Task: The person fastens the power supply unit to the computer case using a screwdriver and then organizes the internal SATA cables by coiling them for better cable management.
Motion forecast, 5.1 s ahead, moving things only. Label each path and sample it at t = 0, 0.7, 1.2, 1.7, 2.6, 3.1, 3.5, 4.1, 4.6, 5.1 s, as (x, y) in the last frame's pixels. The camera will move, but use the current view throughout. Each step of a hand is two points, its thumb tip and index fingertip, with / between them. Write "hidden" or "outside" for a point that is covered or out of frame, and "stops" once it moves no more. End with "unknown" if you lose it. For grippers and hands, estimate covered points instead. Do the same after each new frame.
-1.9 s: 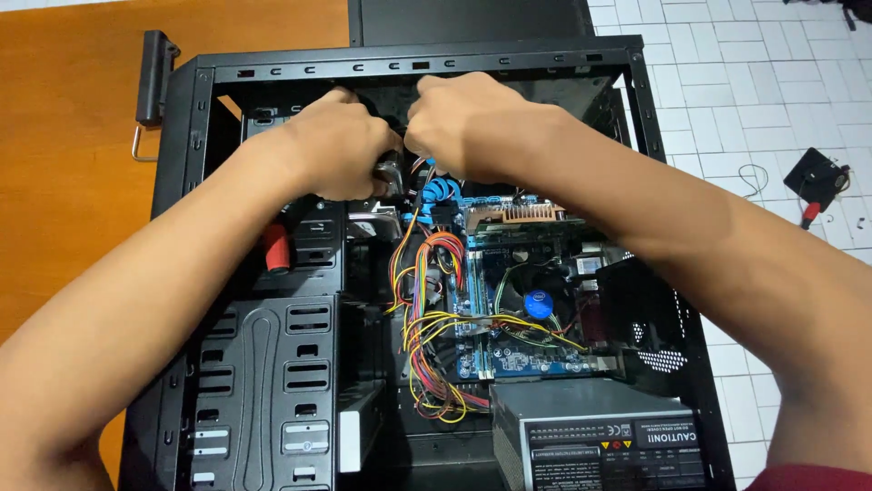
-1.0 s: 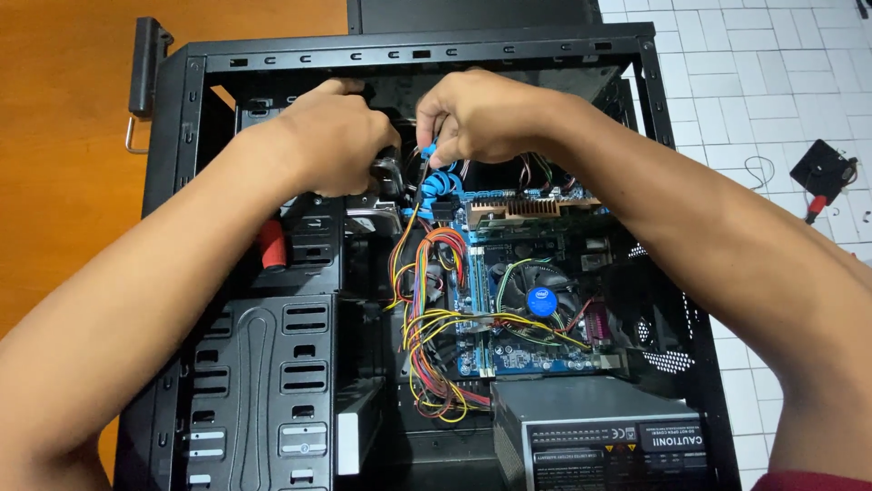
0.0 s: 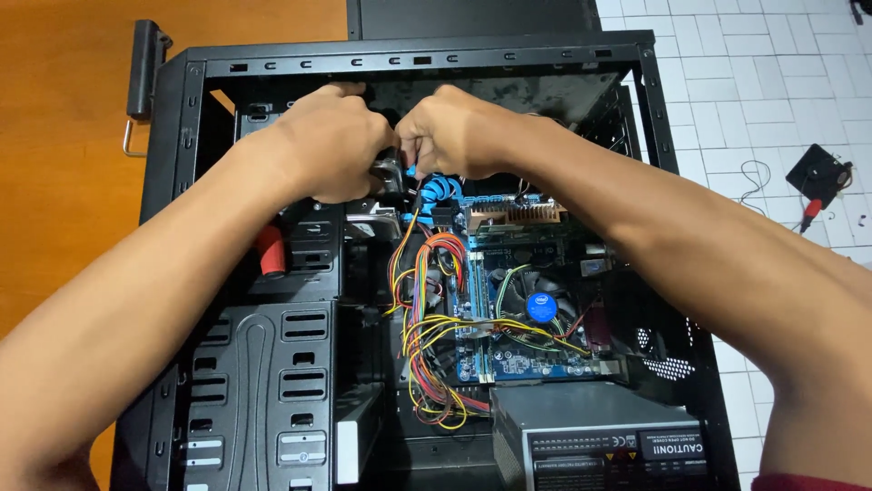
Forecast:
blue SATA cable: (433, 185) (435, 184) (431, 184) (430, 177) (427, 168) (434, 165) (438, 162) (439, 153) (473, 151) (499, 145)
left hand: (366, 181)/(353, 169) (373, 187)/(363, 170) (369, 183)/(358, 175) (375, 191)/(360, 175) (380, 193)/(370, 166) (390, 194)/(381, 162) (391, 188)/(387, 157) (386, 185)/(400, 150) (469, 182)/(453, 146) (458, 162)/(443, 143)
right hand: (432, 168)/(422, 169) (424, 164)/(420, 149) (417, 175)/(424, 155) (431, 165)/(427, 159) (444, 177)/(446, 165) (443, 182)/(454, 157) (468, 180)/(467, 146) (472, 167)/(475, 142) (522, 142)/(521, 142) (588, 156)/(587, 162)

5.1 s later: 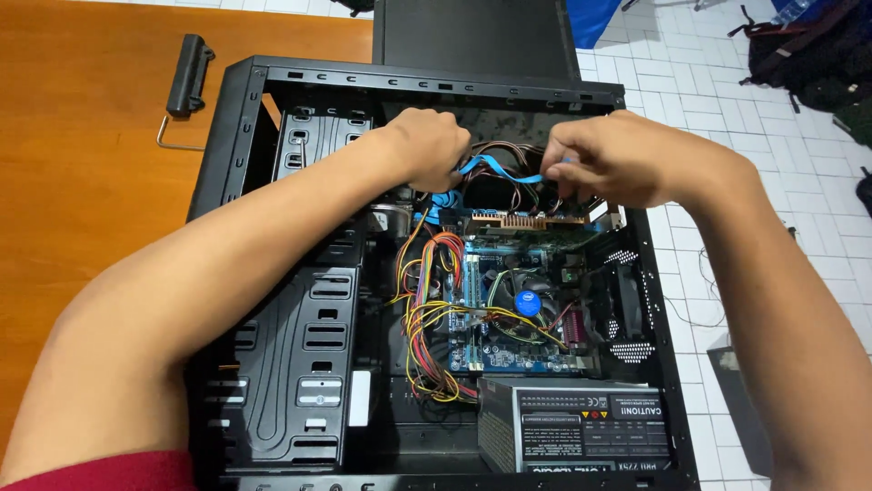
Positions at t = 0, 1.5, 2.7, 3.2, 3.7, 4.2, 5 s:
blue SATA cable: (488, 164) (479, 146) (479, 165) (474, 169) (478, 163) (470, 173) (442, 183)
left hand: (451, 177)/(439, 161) (448, 184)/(458, 137) (450, 181)/(459, 181) (437, 183)/(442, 174) (436, 161)/(442, 168) (432, 177)/(443, 156) (414, 172)/(423, 166)
right hand: (560, 173)/(559, 179) (522, 160)/(525, 169) (514, 148)/(494, 151) (514, 176)/(500, 152) (519, 163)/(519, 150) (515, 188)/(490, 156) (466, 188)/(472, 184)

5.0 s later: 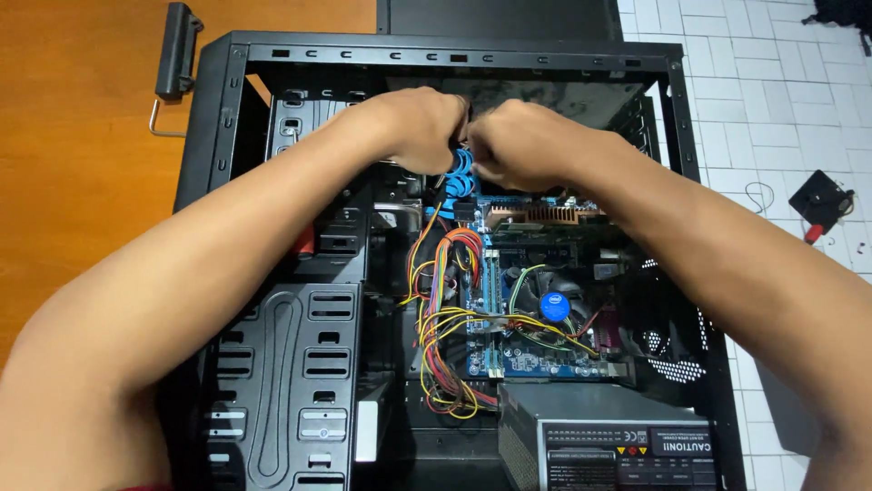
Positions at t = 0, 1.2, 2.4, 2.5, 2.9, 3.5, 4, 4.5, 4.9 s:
blue SATA cable: (462, 164) (458, 181) (457, 195) (473, 192) (540, 164) (515, 184) (532, 175) (531, 120) (541, 178)
screwdriver with red and black handle: (305, 240) (305, 240) (325, 210) (331, 184) (463, 161) (444, 172) (470, 167) (488, 161) (506, 166)
left hand: (430, 153)/(440, 146) (387, 177)/(391, 163) (316, 224)/(312, 158) (319, 213)/(336, 182) (466, 159)/(499, 138) (512, 155)/(525, 148) (512, 172)/(506, 154) (488, 160)/(512, 145) (498, 160)/(496, 188)
right hand: (488, 169)/(496, 164) (473, 173)/(471, 171) (453, 157)/(464, 133) (475, 133)/(479, 116) (559, 123)/(555, 71) (533, 150)/(574, 106) (553, 137)/(546, 123) (551, 138)/(594, 76) (471, 176)/(534, 134)

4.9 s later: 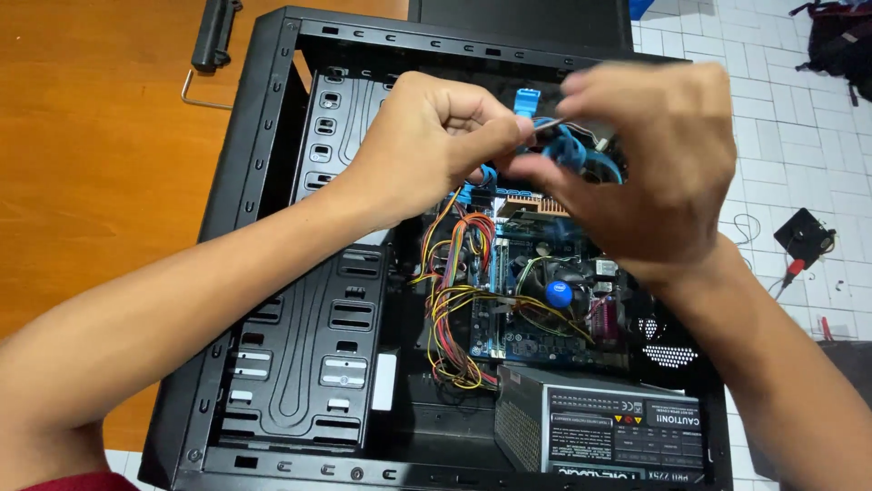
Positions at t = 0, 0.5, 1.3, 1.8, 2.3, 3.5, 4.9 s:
blue SATA cable: (561, 149) (568, 129) (545, 187) (533, 200) (545, 187) (539, 204) (553, 187)
screwdriver with red and black handle: (537, 127) (539, 144) (562, 152) (486, 209) (494, 204) (480, 199) (499, 189)
left hand: (525, 129)/(519, 158) (520, 153)/(507, 169) (526, 154)/(506, 196) (523, 228)/(496, 227) (500, 210)/(493, 194) (519, 205)/(495, 191) (536, 194)/(538, 196)
right hand: (497, 146)/(561, 105) (557, 174)/(562, 113) (550, 231)/(569, 214) (542, 223)/(543, 208) (554, 220)/(566, 186) (516, 239)/(531, 181) (558, 229)/(576, 114)

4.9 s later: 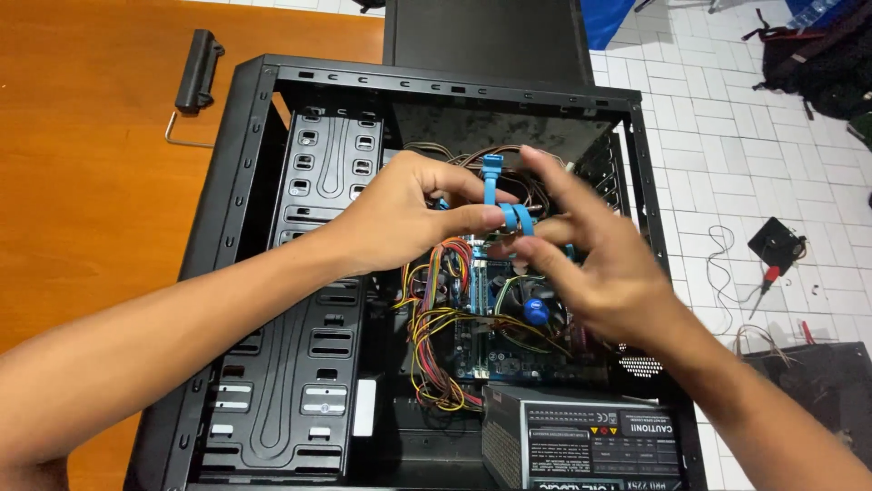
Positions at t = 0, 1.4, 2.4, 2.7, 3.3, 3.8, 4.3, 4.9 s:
blue SATA cable: (512, 214) (507, 181) (549, 185) (547, 188) (500, 205) (514, 247) (501, 278) (496, 233)
screwdriver with red and black handle: (466, 215) (492, 181) (515, 245) (495, 243) (496, 216) (528, 235) (520, 283) (446, 237)
left hand: (496, 221)/(499, 223) (487, 200)/(472, 192) (490, 252)/(491, 248) (481, 248)/(477, 236) (474, 225)/(467, 210) (492, 244)/(489, 242) (480, 283)/(481, 279) (474, 249)/(467, 236)
right hand: (519, 252)/(528, 147) (522, 226)/(517, 205) (523, 229)/(505, 214) (558, 218)/(501, 188) (514, 221)/(527, 235) (529, 293)/(525, 280) (534, 286)/(510, 272) (524, 180)/(513, 185)

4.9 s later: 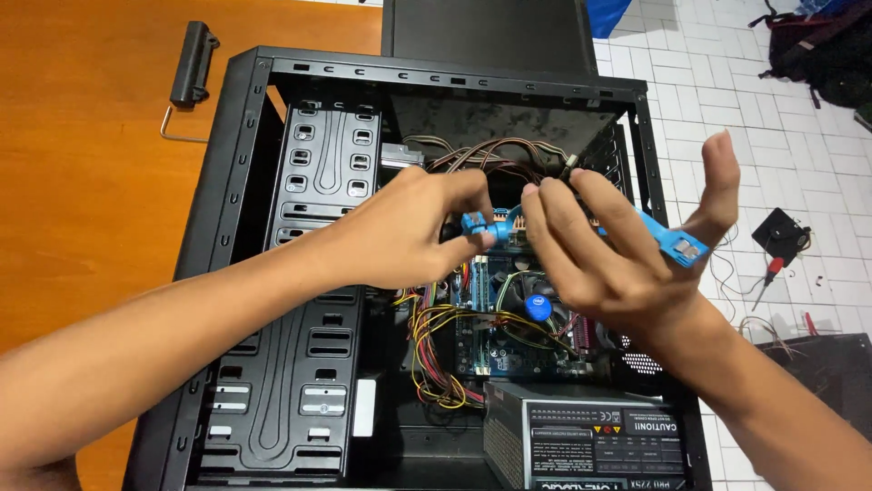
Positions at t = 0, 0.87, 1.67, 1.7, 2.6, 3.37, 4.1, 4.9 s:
blue SATA cable: (503, 228) (536, 250) (531, 212) (530, 212) (509, 253) (512, 221) (507, 201) (499, 237)
screwdriver with red and black handle: (452, 232) (546, 247) hidden hidden (493, 251) (503, 227) (512, 203) (520, 236)
left hand: (480, 244)/(474, 231) (502, 252)/(544, 231) (472, 211)/(528, 178) (461, 212)/(527, 179) (491, 268)/(488, 247) (499, 232)/(508, 199) (503, 213)/(508, 190) (519, 262)/(519, 235)
right hand: (532, 174)/(521, 179) (469, 366)/(461, 368) (519, 247)/(516, 202) (520, 246)/(516, 198) (536, 255)/(514, 218) (531, 260)/(532, 240) (546, 253)/(533, 189) (539, 259)/(542, 209)

